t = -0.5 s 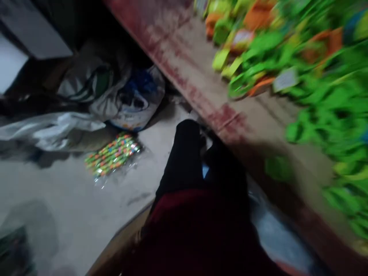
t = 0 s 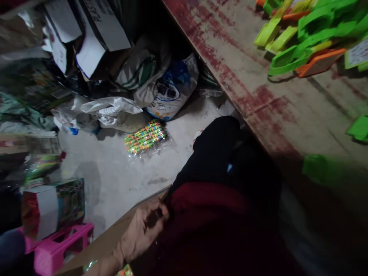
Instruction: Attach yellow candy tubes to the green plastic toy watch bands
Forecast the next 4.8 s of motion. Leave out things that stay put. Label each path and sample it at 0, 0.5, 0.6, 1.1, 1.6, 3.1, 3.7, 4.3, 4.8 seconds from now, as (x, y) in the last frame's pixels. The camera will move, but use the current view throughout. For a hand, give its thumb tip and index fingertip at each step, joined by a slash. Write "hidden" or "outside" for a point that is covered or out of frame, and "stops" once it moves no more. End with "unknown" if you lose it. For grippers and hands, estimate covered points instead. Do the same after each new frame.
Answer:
black strap with buckle: hidden (162, 208) (163, 206) (166, 196) (171, 202) (182, 204) (178, 201) (181, 198) (181, 211)
left hand: (167, 213)/(165, 216) (166, 218)/(162, 226) (163, 210)/(161, 220) (163, 198)/(161, 205) (171, 218)/(170, 213) (187, 201)/(182, 219) (177, 189)/(174, 220) (184, 187)/(172, 212) (175, 197)/(165, 232)

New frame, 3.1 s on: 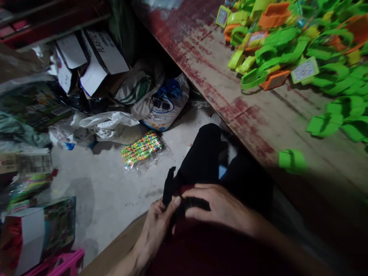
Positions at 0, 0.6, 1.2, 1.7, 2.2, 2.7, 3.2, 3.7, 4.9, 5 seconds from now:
black strap with buckle: (179, 202) (175, 199) (178, 196) (178, 207) (197, 204) (210, 207) (211, 197) (219, 204) (219, 201) (218, 201)
left hand: (183, 197)/(180, 217) (174, 188)/(172, 217) (180, 185)/(171, 210) (172, 193)/(164, 228) (186, 205)/(169, 225) (210, 214)/(211, 205) (215, 204)/(216, 200) (223, 210)/(223, 205) (225, 206)/(223, 203) (223, 205)/(222, 201)
right hand: (188, 213)/(181, 199) (190, 208)/(183, 194) (184, 209)/(180, 200) (189, 221)/(184, 212) (205, 211)/(197, 196) (227, 215)/(211, 202) (227, 205)/(216, 193) (233, 204)/(219, 198) (234, 201)/(227, 208) (236, 200)/(231, 208)

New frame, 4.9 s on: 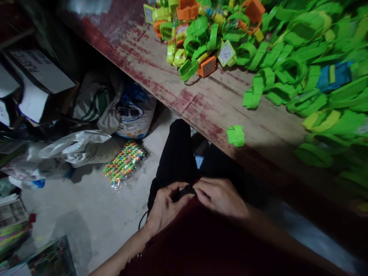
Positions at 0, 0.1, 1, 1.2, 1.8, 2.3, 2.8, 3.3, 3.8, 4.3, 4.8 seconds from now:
black strap with buckle: (186, 191) (185, 192) (188, 190) (187, 193) (189, 190) (190, 188) (189, 190) (191, 190) (194, 192) stops
left hand: (191, 194)/(192, 191) (190, 194)/(191, 190) (193, 192)/(194, 190) (194, 193)/(196, 190) (193, 192)/(197, 186) (194, 189)/(196, 185) (196, 192)/(197, 188) (197, 193)/(199, 184) (197, 194)/(202, 197) (199, 196)/(200, 193) (198, 198)/(200, 194)
right hand: (198, 187)/(195, 195) (199, 185)/(197, 194) (199, 185)/(195, 193) (201, 185)/(201, 195) (200, 185)/(193, 186) (203, 182)/(198, 185) (201, 187)/(192, 190) (205, 186)/(197, 187) (205, 188)/(197, 187) (206, 191)/(196, 187) (205, 190)/(203, 195)

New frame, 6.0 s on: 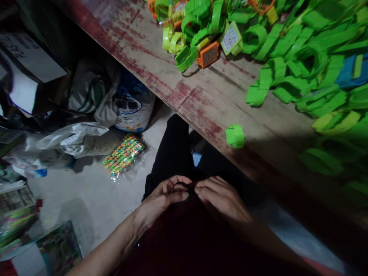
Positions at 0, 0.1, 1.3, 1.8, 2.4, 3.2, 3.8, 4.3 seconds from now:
black strap with buckle: (191, 189) (190, 189) (193, 190) (193, 190) (194, 187) (193, 187) (195, 192) (198, 193)
left hand: (191, 195)/(191, 182) (191, 195)/(191, 181) (189, 192)/(191, 175) (190, 191)/(192, 175) (190, 191)/(192, 174) (193, 191)/(192, 176) (197, 194)/(195, 193) (199, 197)/(200, 195)
right hand: (202, 193)/(193, 195) (202, 193)/(193, 196) (197, 191)/(189, 186) (195, 195)/(189, 188) (203, 186)/(192, 179) (203, 195)/(197, 197) (203, 188)/(197, 193) (206, 188)/(202, 196)

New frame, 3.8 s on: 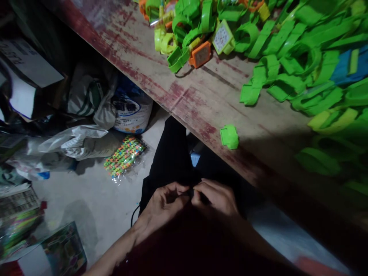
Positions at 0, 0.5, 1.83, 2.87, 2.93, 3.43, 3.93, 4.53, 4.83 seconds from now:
black strap with buckle: (191, 194) (194, 195) (186, 193) (184, 204) (184, 202) (184, 198) (189, 198) (186, 197) (180, 191)
left hand: (192, 196)/(192, 194) (195, 199)/(197, 196) (176, 170)/(187, 169) (168, 177)/(180, 173) (168, 176)/(180, 173) (177, 178)/(178, 171) (183, 176)/(182, 168) (177, 169)/(188, 168) (171, 164)/(186, 166)
right hand: (199, 189)/(193, 195) (202, 190)/(198, 198) (184, 198)/(181, 192) (183, 211)/(176, 199) (184, 209)/(175, 196) (190, 203)/(185, 194) (189, 204)/(186, 193) (184, 204)/(175, 194) (183, 191)/(176, 187)

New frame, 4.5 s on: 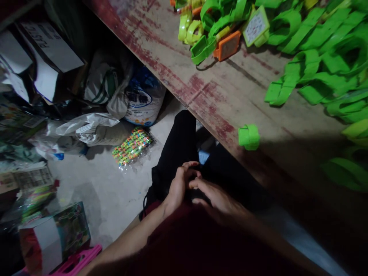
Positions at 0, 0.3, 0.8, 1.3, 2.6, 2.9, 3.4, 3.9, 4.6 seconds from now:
black strap with buckle: (194, 193) (189, 187) (194, 190) (190, 197) (203, 191) (201, 191) (206, 187) (208, 189) (209, 191)
left hand: (187, 165)/(197, 165) (181, 158)/(196, 163) (183, 163)/(197, 167) (181, 162)/(191, 163) (207, 195)/(206, 190) (209, 196)/(208, 191) (211, 192)/(211, 192) (215, 198)/(206, 195) (216, 200)/(205, 192)
right hand: (193, 200)/(184, 188) (193, 187)/(185, 182) (194, 196)/(184, 190) (191, 203)/(179, 192) (218, 195)/(199, 186) (217, 192)/(207, 194) (218, 190)/(217, 198) (217, 193)/(210, 193) (221, 191)/(211, 191)

